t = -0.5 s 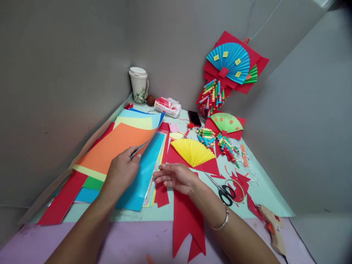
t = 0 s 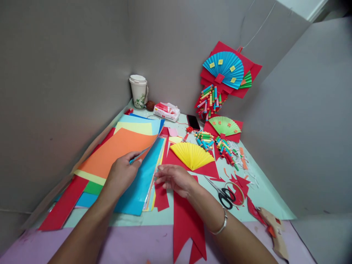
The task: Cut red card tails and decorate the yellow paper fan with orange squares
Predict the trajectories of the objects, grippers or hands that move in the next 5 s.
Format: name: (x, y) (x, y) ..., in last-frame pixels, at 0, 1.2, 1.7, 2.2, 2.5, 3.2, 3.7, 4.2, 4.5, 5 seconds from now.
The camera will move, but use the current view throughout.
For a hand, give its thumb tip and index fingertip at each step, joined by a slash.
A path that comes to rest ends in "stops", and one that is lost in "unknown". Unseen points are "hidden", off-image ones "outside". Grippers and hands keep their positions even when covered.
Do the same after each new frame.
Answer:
bright blue paper sheet: (150, 172) (150, 172) (150, 172) (149, 167) (149, 166) (152, 166) (151, 159) (147, 154) (148, 153) (154, 154)
left hand: (139, 158)/(140, 153) (147, 176)/(146, 174) (136, 164)/(141, 162) (137, 175)/(145, 166) (133, 171)/(142, 163) (147, 167)/(151, 156) (138, 162)/(141, 154) (128, 156)/(130, 148) (129, 156)/(131, 149) (133, 158)/(136, 153)
right hand: (158, 168)/(157, 171) (157, 164)/(155, 156) (149, 180)/(146, 180) (156, 167)/(150, 171) (157, 166)/(155, 171) (156, 170)/(154, 173) (157, 171)/(152, 175) (154, 174)/(151, 175) (154, 173)/(151, 173) (169, 167)/(166, 168)

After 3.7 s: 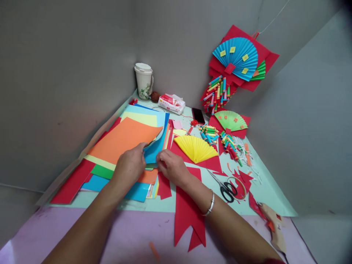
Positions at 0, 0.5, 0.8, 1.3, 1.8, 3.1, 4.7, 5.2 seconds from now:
stack of colored paper with orange top sheet: (124, 141) (116, 138) (116, 137) (120, 139) (120, 139) (113, 136) (123, 140) (123, 140)
bright blue paper sheet: (155, 149) (150, 145) (152, 143) (158, 144) (162, 145) (154, 136) (161, 158) (161, 158)
left hand: (142, 151)/(145, 144) (133, 145)/(134, 138) (133, 145)/(135, 138) (137, 147)/(140, 143) (138, 148)/(141, 143) (128, 142)/(127, 134) (144, 156)/(144, 154) (143, 155)/(144, 152)
right hand: (160, 161)/(156, 165) (157, 163)/(154, 165) (158, 162)/(155, 163) (172, 158)/(170, 159) (181, 156)/(181, 160) (175, 144)/(169, 144) unknown

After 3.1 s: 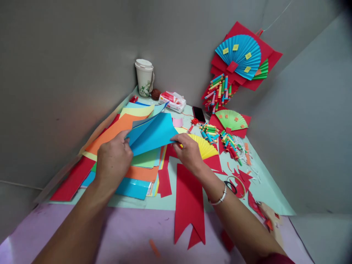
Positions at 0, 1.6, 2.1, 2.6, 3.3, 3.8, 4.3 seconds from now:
stack of colored paper with orange top sheet: (113, 133) (123, 137) (123, 137) (122, 138) (125, 137) (120, 126) (120, 125)
bright blue paper sheet: (154, 134) (161, 157) stops
left hand: (128, 139)/(127, 132) (144, 154)/(144, 152) (143, 153)/(144, 149) (143, 154)/(143, 151) (130, 158)/(141, 151) (114, 138)/(117, 131) (115, 138)/(118, 132)

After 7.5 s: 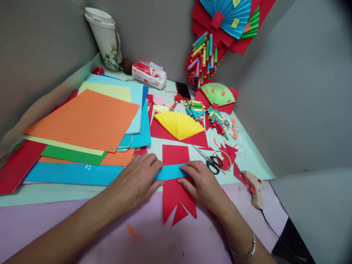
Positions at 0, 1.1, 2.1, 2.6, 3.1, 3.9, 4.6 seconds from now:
blue paper strip: (161, 173) (169, 175) stops
orange paper strip with writing: (234, 128) (234, 128) (234, 128) (231, 125) (248, 117) (174, 116) (173, 116)
left hand: (161, 179)/(160, 174) (169, 184)/(172, 177) (162, 179)/(170, 178) (161, 178)/(170, 177) (161, 180)/(170, 177) stops
right hand: (180, 180)/(178, 169) (183, 179)/(179, 171) (229, 136)/(228, 134) (230, 135)/(232, 135) (244, 127)/(246, 126) (184, 119)/(191, 123) (184, 116)/(190, 120)

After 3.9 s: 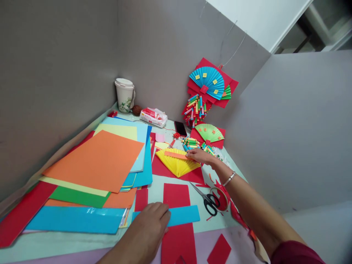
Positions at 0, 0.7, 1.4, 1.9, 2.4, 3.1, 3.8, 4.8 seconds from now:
blue paper strip: (171, 217) (171, 217) (171, 217) (168, 217) (168, 218) (123, 161) (117, 169) (117, 169)
orange paper strip with writing: (177, 155) (175, 154) (176, 154) (179, 156) (199, 189) (184, 202) (177, 191) (186, 197)
left hand: (163, 225)/(171, 221) (164, 226)/(172, 220) (164, 226)/(171, 222) (161, 222)/(169, 207) (162, 223)/(163, 221) (123, 162)/(115, 147) (158, 187)/(155, 191) (164, 193)/(160, 197)
right hand: (185, 156)/(190, 159) (184, 153)/(189, 156) (185, 153)/(186, 152) (189, 148)/(191, 152) (218, 185)/(217, 185) (200, 196)/(198, 195) (193, 203)/(191, 194) (210, 201)/(207, 195)

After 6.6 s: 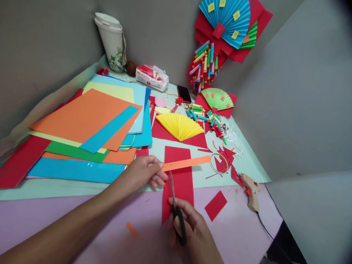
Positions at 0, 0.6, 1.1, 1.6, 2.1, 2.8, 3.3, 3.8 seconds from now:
orange paper strip with writing: (186, 164) (188, 170) (188, 171) (187, 170) (187, 170) (183, 172) stops
black-handled scissors: (176, 210) (173, 210) (172, 206) (171, 205) (171, 204) (171, 204) (178, 212) (179, 213)
left hand: (165, 163)/(162, 171) (168, 167)/(164, 175) (168, 168)/(164, 175) (169, 169)/(164, 176) (169, 168)/(164, 175) (169, 169)/(164, 175) (161, 163)/(159, 163) (164, 172)/(164, 176)
right hand: (172, 212)/(167, 203) (170, 208)/(164, 200) (170, 206)/(164, 198) (169, 205)/(163, 199) (171, 204)/(163, 198) (168, 206)/(163, 199) (177, 214)/(169, 206) (178, 215)/(170, 207)

